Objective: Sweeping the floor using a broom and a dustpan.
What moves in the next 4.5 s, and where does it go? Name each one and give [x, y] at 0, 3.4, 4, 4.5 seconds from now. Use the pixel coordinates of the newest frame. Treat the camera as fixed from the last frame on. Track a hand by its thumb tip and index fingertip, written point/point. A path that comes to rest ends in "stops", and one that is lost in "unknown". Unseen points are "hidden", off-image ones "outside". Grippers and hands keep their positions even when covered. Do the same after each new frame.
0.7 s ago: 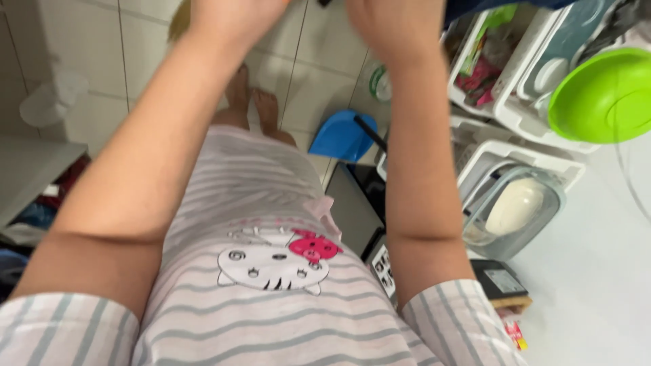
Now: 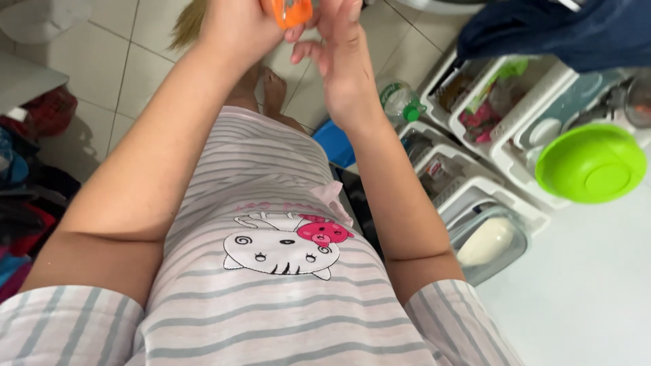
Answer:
straw broom with orange handle: hidden [175, 68] [94, 52] [81, 45]

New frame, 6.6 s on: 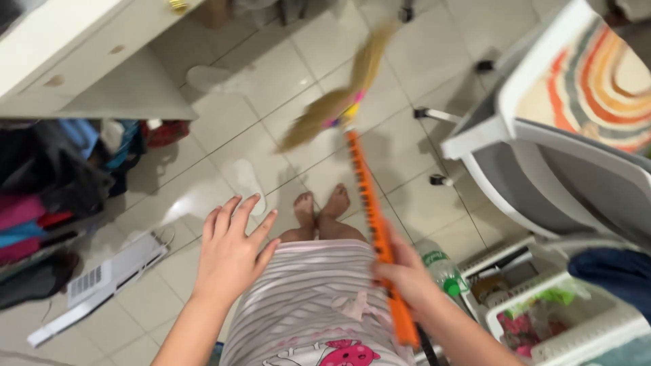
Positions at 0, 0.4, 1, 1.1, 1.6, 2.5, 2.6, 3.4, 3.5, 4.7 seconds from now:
straw broom with orange handle: [361, 178] [401, 84] [315, 158] [318, 169] [378, 47] [419, 208] [422, 221] [288, 168] [295, 173] [277, 144]
left hand: [278, 244]/[274, 215] [226, 235]/[221, 213] [232, 230]/[229, 209] [234, 227]/[232, 206] [260, 208]/[258, 188] [260, 204]/[253, 186] [243, 214]/[237, 197] [163, 241]/[155, 218] [155, 247]/[147, 224] [156, 244]/[147, 223]
right hand: [373, 268]/[378, 223] [388, 155]/[396, 143] [336, 207]/[338, 193] [344, 236]/[345, 213] [416, 121]/[414, 90] unknown

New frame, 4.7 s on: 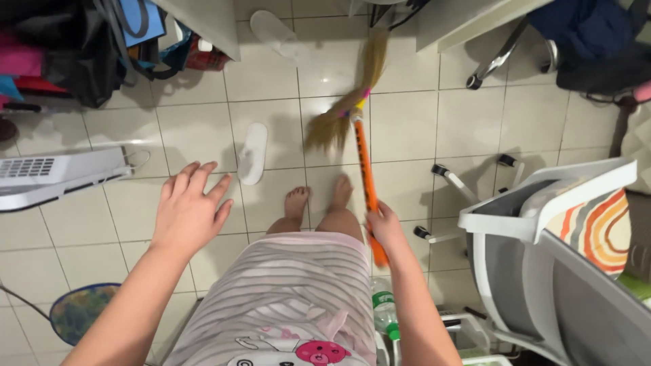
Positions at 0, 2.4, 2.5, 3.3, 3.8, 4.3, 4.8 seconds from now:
straw broom with orange handle: [363, 153] [415, 105] [397, 102] [325, 82] [336, 66] [339, 57] [339, 60]
white slipper: [252, 154] [252, 154] [252, 146] [258, 129] [271, 84] [265, 54] [262, 65]
white slipper: [279, 39] [279, 39] [279, 39] [279, 39] [279, 39] [266, 36] [266, 46]
left hand: [228, 204]/[228, 176] [278, 133]/[263, 119] [286, 133]/[273, 115] [279, 121]/[269, 104] [286, 71]/[290, 63] [293, 47]/[295, 36] [292, 60]/[296, 58]
right hand: [368, 214]/[366, 205] [443, 161]/[439, 152] [419, 144]/[415, 135] [311, 99]/[307, 86] [314, 86]/[311, 78] [312, 79]/[314, 69] [314, 82]/[312, 71]

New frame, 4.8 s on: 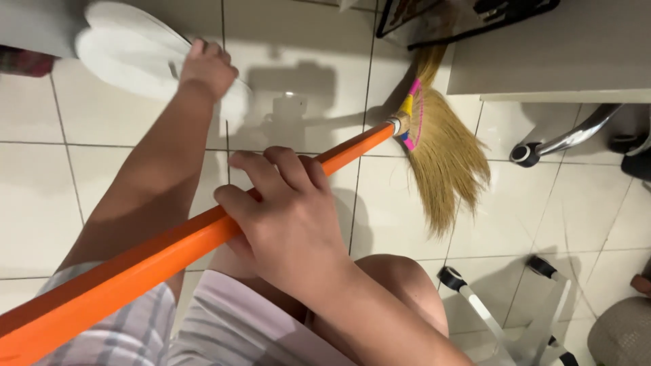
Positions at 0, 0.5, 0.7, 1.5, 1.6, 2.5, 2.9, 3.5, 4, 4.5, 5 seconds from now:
straw broom with orange handle: [331, 161] [329, 172] [327, 189] outside outside outside hidden hidden hidden [45, 227] outside
white slipper: [158, 76] [191, 146] [183, 203] [149, 275] [145, 274] hidden hidden hidden hidden hidden hidden
white slipper: [158, 41] [168, 123] [162, 157] [129, 244] [124, 242] hidden hidden hidden hidden hidden hidden
left hand: [218, 81]/[228, 76] [212, 122]/[223, 104] [194, 164]/[192, 148] [175, 239]/[209, 214] [168, 240]/[203, 215] unknown
right hand: [236, 227]/[228, 197] [231, 211]/[218, 183] [247, 217]/[236, 190] outside outside/[282, 359] outside unknown

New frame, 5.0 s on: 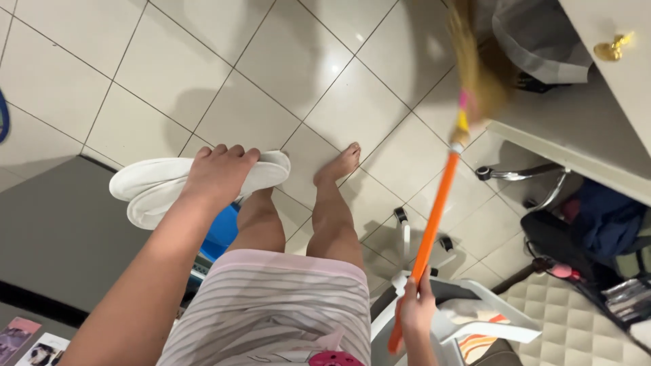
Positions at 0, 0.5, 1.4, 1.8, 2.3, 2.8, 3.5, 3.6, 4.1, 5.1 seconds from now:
straw broom with orange handle: [442, 198] [327, 148] [398, 229] [250, 150] [310, 178] [380, 126] outside outside [378, 159] [88, 159]
white slipper: [201, 193] [158, 215] [110, 239] [103, 245] [71, 265] [110, 281] [149, 275] [149, 276] [137, 288] [96, 328]
white slipper: [193, 171] [151, 192] [101, 214] [92, 221] [55, 244] [91, 263] [132, 264] [130, 265] [118, 275] [75, 324]
left hand: [231, 175]/[250, 158] [190, 191]/[212, 174] [143, 211]/[166, 190] [133, 214]/[153, 196] [99, 230]/[114, 210] [129, 242]/[140, 218] [160, 249]/[169, 218] [159, 250]/[168, 220] [149, 252]/[155, 227] [87, 294]/[84, 276]
right hand: [411, 276]/[419, 263] [322, 203]/[319, 204] [394, 250]/[391, 258] [258, 195]/[256, 193] [331, 298]/[330, 278] [389, 134]/[386, 135] outside [374, 38]/[368, 47] [425, 262]/[422, 247] [149, 175]/[162, 190]

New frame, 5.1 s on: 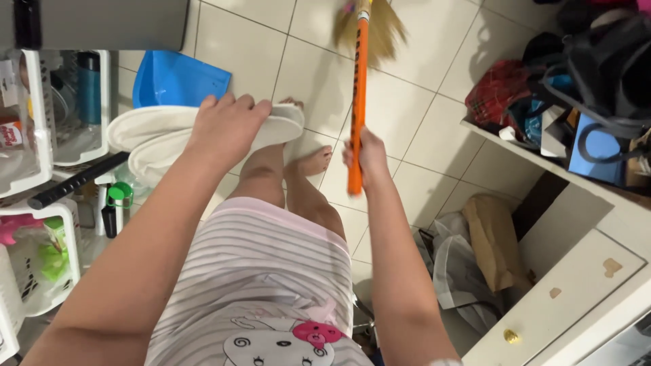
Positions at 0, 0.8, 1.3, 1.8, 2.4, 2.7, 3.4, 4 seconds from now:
straw broom with orange handle: [361, 66] [337, 123] outside [303, 82] outside [402, 84] outside [360, 13]
white slipper: [209, 148] [90, 136] [53, 115] [14, 22] [29, 41] [40, 9] outside [66, 7]
white slipper: [198, 122] [74, 111] [32, 89] outside [6, 5] outside outside outside
left hand: [247, 126]/[262, 113] [127, 109]/[148, 95] [90, 81]/[111, 61] outside [78, 5]/outside outside outside outside
right hand: [367, 128]/[356, 142] [345, 147]/[338, 147] [320, 65]/[300, 84] [311, 102]/[302, 110] [318, 22]/[295, 16] [364, 177]/[357, 187] [320, 91]/[325, 84] [353, 64]/[346, 76]

